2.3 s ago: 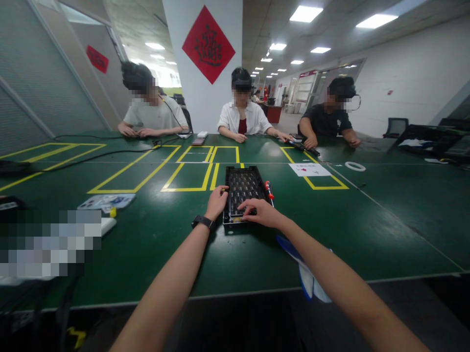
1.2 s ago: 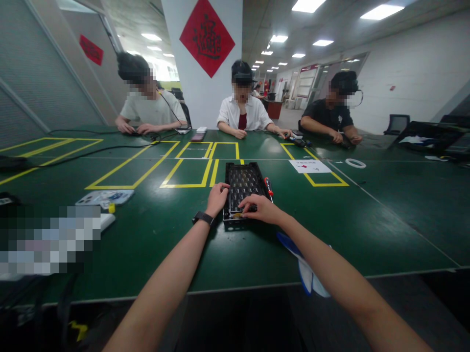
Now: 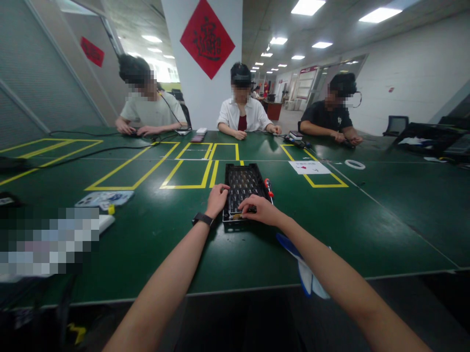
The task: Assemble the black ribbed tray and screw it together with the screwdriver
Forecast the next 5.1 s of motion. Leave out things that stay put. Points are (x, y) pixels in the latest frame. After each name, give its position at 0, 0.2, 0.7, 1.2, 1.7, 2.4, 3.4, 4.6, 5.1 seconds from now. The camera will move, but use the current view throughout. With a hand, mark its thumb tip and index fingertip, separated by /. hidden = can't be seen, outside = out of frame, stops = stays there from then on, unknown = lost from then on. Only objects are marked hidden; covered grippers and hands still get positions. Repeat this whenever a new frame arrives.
left hand: (225, 191)/(229, 190) (225, 191)/(229, 190) (225, 190)/(229, 190) (225, 191)/(229, 190) (225, 190)/(229, 190) (225, 191)/(229, 190) (225, 191)/(230, 190) (223, 181)/(223, 180) (224, 181)/(226, 188)

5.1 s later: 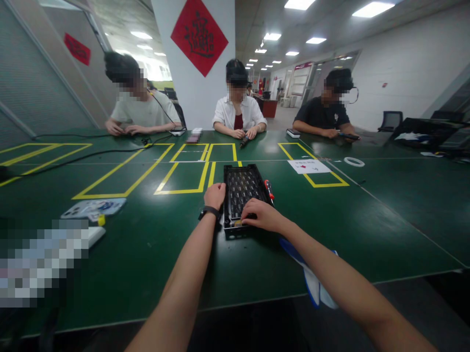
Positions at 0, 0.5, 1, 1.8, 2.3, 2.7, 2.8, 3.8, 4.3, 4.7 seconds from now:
small green circuit board: (239, 223) (239, 224) (239, 224) (239, 224) (240, 224) (241, 225) (240, 226) (244, 231) stops
left hand: (223, 185)/(225, 192) (226, 187)/(223, 197) (228, 187)/(223, 197) (228, 186)/(225, 196) (228, 186)/(223, 197) (229, 186)/(224, 196) (229, 186)/(224, 196) (229, 194)/(224, 202) stops
right hand: (244, 223)/(243, 222) (244, 222)/(241, 219) (244, 223)/(241, 218) (244, 223)/(241, 221) (245, 223)/(242, 221) (245, 223)/(242, 221) (245, 224)/(242, 221) (247, 205)/(247, 205) (234, 216)/(233, 216) (234, 218)/(234, 218)

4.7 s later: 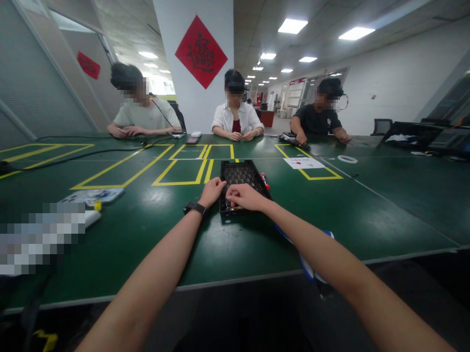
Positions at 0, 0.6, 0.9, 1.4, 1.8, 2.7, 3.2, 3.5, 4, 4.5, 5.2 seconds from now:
red and black screwdriver: (266, 183) (266, 183) (266, 183) (262, 177) (264, 177) (251, 171) (254, 169) (253, 168) (253, 168) (251, 169) (247, 168)
left hand: (225, 182)/(219, 188) (225, 182)/(219, 188) (224, 182)/(219, 188) (224, 182)/(219, 188) (224, 185)/(218, 188) (238, 181)/(233, 188) (244, 189)/(239, 191) (242, 194)/(238, 193) (242, 197)/(240, 195) (241, 201)/(239, 196) (238, 202)/(236, 198)
right hand: (228, 198)/(228, 200) (230, 205)/(229, 207) (230, 206)/(229, 208) (262, 177)/(263, 179) (264, 181)/(264, 179) (257, 165)/(246, 173) (253, 167)/(246, 171) (250, 168)/(245, 169) (249, 169)/(245, 169) (247, 169)/(243, 171) (244, 172)/(240, 171)

